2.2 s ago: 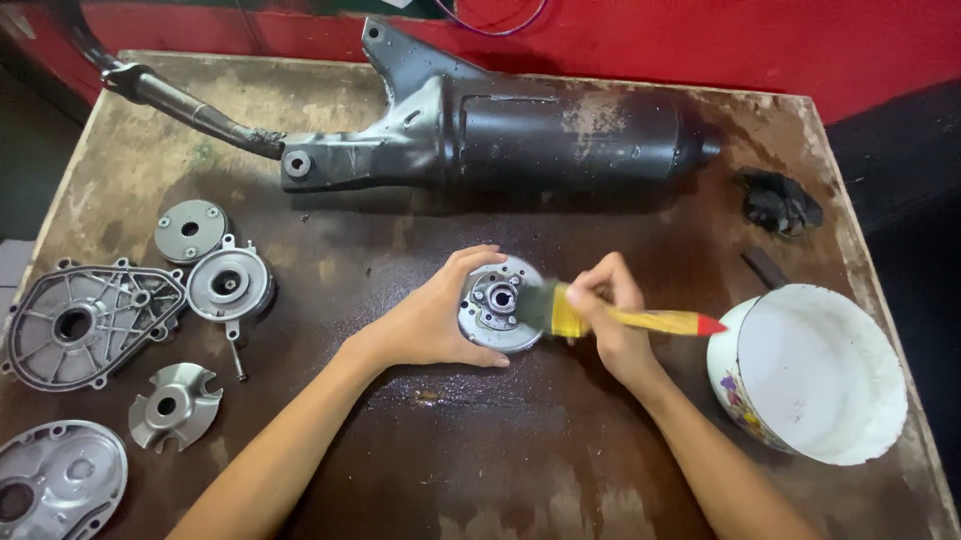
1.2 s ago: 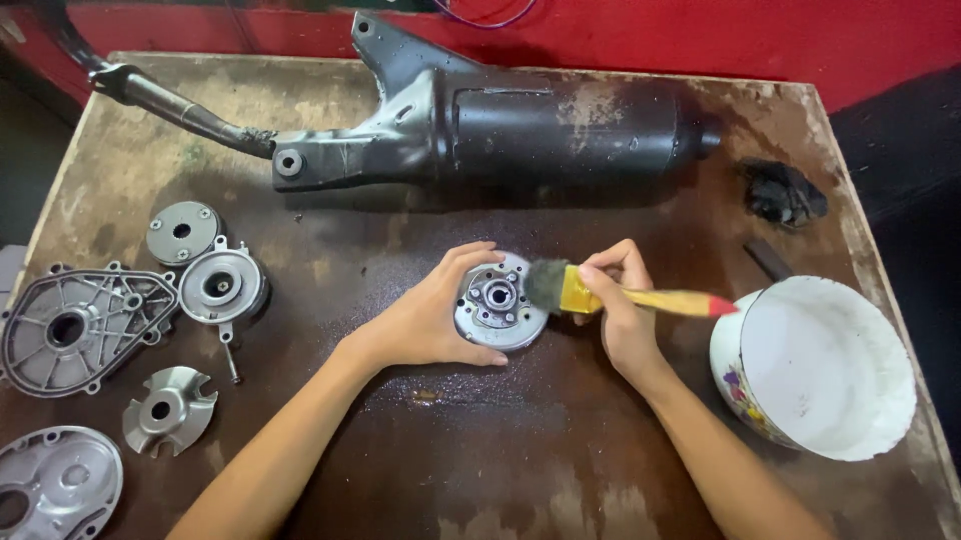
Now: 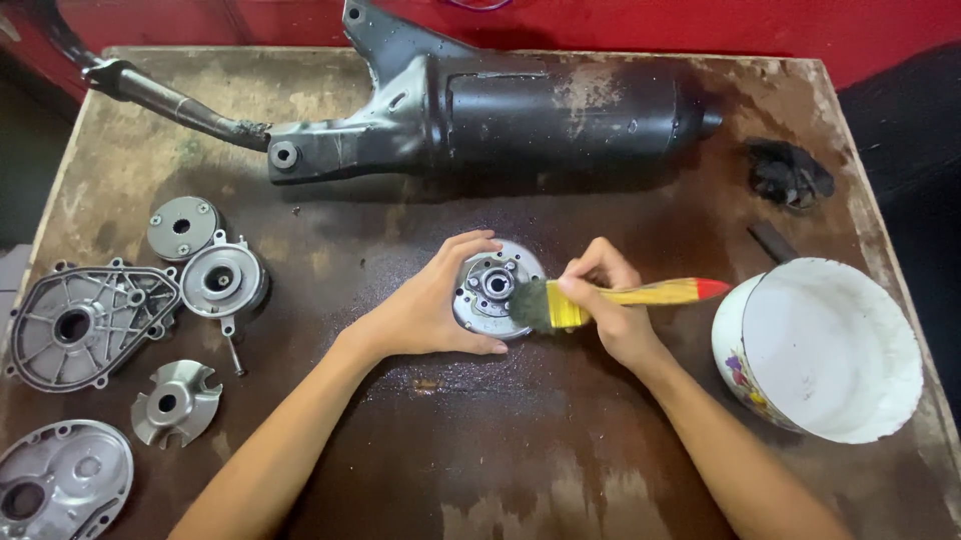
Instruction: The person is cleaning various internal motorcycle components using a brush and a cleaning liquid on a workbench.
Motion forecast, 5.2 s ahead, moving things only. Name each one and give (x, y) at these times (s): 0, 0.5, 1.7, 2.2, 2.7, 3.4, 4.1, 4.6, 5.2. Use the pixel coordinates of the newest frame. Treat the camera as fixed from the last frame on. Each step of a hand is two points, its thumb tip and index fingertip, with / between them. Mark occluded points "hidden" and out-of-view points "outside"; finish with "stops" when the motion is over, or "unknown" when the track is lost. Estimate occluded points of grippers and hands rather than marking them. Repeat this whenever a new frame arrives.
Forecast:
yellow paintbrush with red-tipped wooden handle: (616, 299) (613, 304) (624, 291) (625, 286) (618, 287) (567, 267) (536, 285) (552, 315) (651, 222)
left hand: (498, 355)/(496, 242) (497, 355)/(494, 244) (498, 356)/(493, 242) (498, 355)/(493, 242) (497, 355)/(490, 241) (500, 359)/(491, 231) (500, 358)/(490, 228) (497, 354)/(486, 225) (352, 366)/(297, 253)
right hand: (566, 281)/(580, 281) (564, 290)/(579, 288) (580, 262)/(591, 262) (580, 260)/(594, 260) (576, 261)/(589, 263) (504, 273)/(509, 270) (485, 287)/(491, 275) (498, 313)/(507, 306) (616, 230)/(624, 226)

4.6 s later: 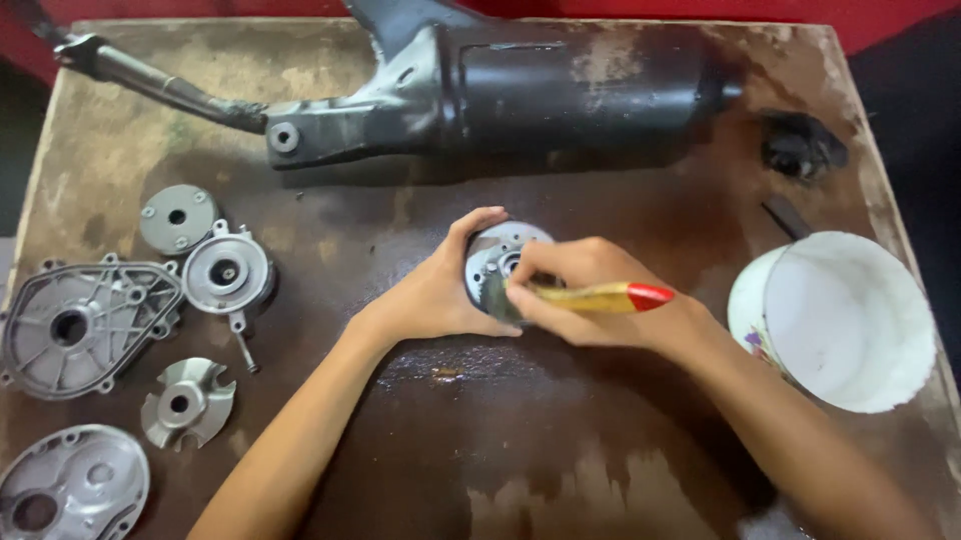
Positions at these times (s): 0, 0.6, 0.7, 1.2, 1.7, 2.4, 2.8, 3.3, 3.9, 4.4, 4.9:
yellow paintbrush with red-tipped wooden handle: (572, 300) (668, 202) (663, 198) (606, 244) (659, 256) (650, 246) (656, 245) (663, 238) (654, 249) (655, 240) (657, 241)
left hand: (512, 339)/(498, 207) (363, 354)/(301, 239) (364, 354)/(302, 241) (503, 327)/(480, 202) (527, 338)/(517, 214) stops
right hand: (517, 298)/(525, 291) (632, 211)/(640, 206) (629, 213)/(638, 208) (542, 240)/(554, 239) (596, 251)/(610, 261) (624, 212)/(623, 223) (608, 234)/(610, 245) (615, 230)/(619, 242) (620, 216)/(621, 226) stops

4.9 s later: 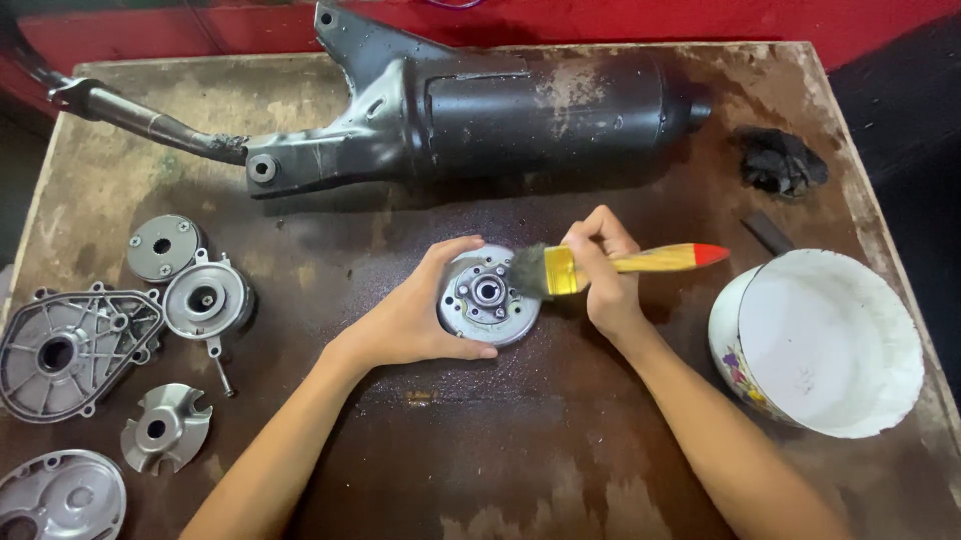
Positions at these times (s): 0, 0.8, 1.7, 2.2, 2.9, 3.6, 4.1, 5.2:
yellow paintbrush with red-tipped wooden handle: (616, 264) (612, 273) (599, 269) (559, 242) (509, 300) (572, 326) (611, 301) (614, 283)
left hand: (487, 360)/(476, 239) (486, 360)/(482, 241) (485, 362)/(481, 243) (482, 360)/(462, 224) (481, 363)/(462, 223) (477, 368)/(476, 241) stops
right hand: (580, 237)/(581, 250) (584, 241)/(583, 252) (558, 255)/(561, 266) (509, 227)/(516, 238) (456, 301)/(467, 295) (518, 308)/(528, 308) (561, 279)/(572, 288) (563, 268)/(565, 277)

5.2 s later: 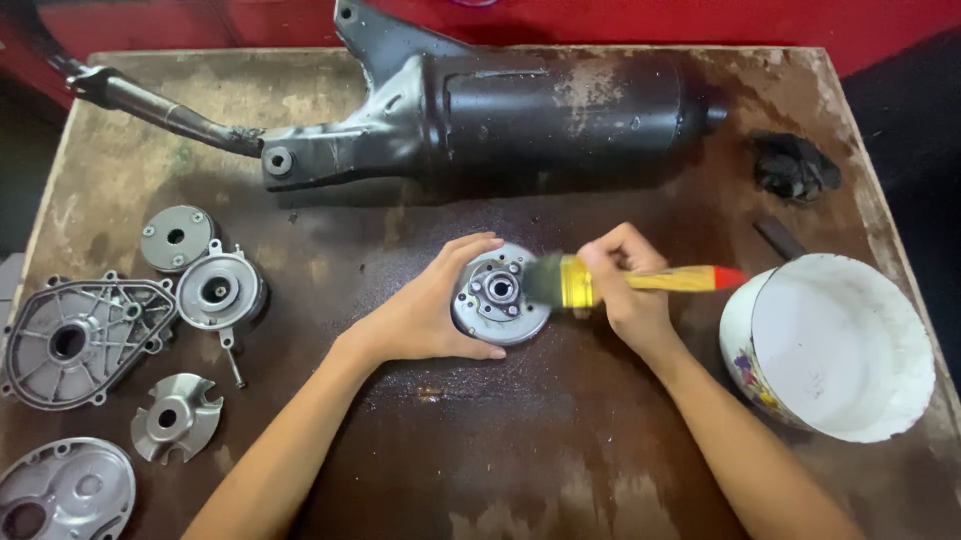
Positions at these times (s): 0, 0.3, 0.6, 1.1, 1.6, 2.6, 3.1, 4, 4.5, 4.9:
right hand: (577, 264)/(579, 274) (593, 252)/(592, 262) (588, 257)/(591, 263) (586, 252)/(585, 261) (583, 253)/(584, 263) (573, 271)/(579, 279) (569, 274)/(576, 283) (582, 259)/(586, 263) (586, 258)/(588, 266) (570, 275)/(576, 282)

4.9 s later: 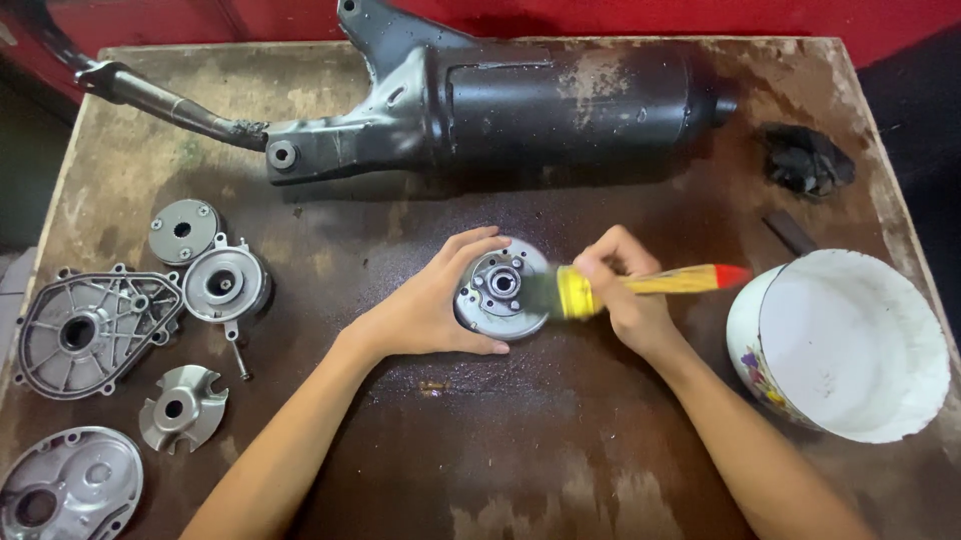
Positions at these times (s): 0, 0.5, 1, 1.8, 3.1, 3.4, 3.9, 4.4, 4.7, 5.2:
right hand: (575, 273)/(581, 280) (573, 278)/(581, 285) (570, 277)/(579, 284) (570, 277)/(578, 283) (582, 269)/(588, 273) (580, 270)/(586, 272) (587, 256)/(590, 260) (596, 249)/(599, 253) (590, 251)/(593, 255) (587, 253)/(591, 259)

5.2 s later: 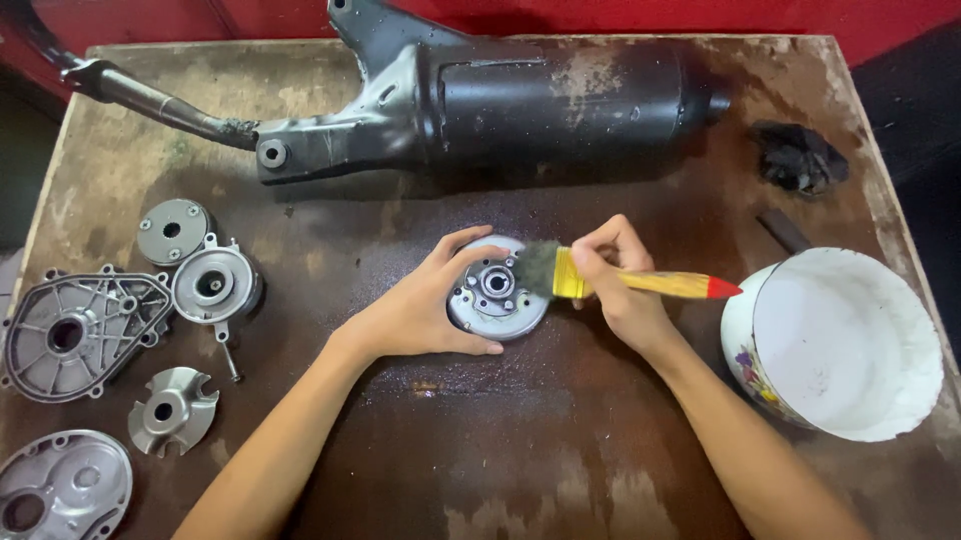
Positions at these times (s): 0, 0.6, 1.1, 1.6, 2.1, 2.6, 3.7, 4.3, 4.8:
right hand: (583, 250)/(587, 256) (577, 267)/(584, 268) (574, 263)/(582, 261) (584, 250)/(590, 250) (576, 258)/(586, 261) (569, 268)/(578, 270) (576, 257)/(587, 261) (578, 253)/(589, 257) (586, 248)/(593, 251)

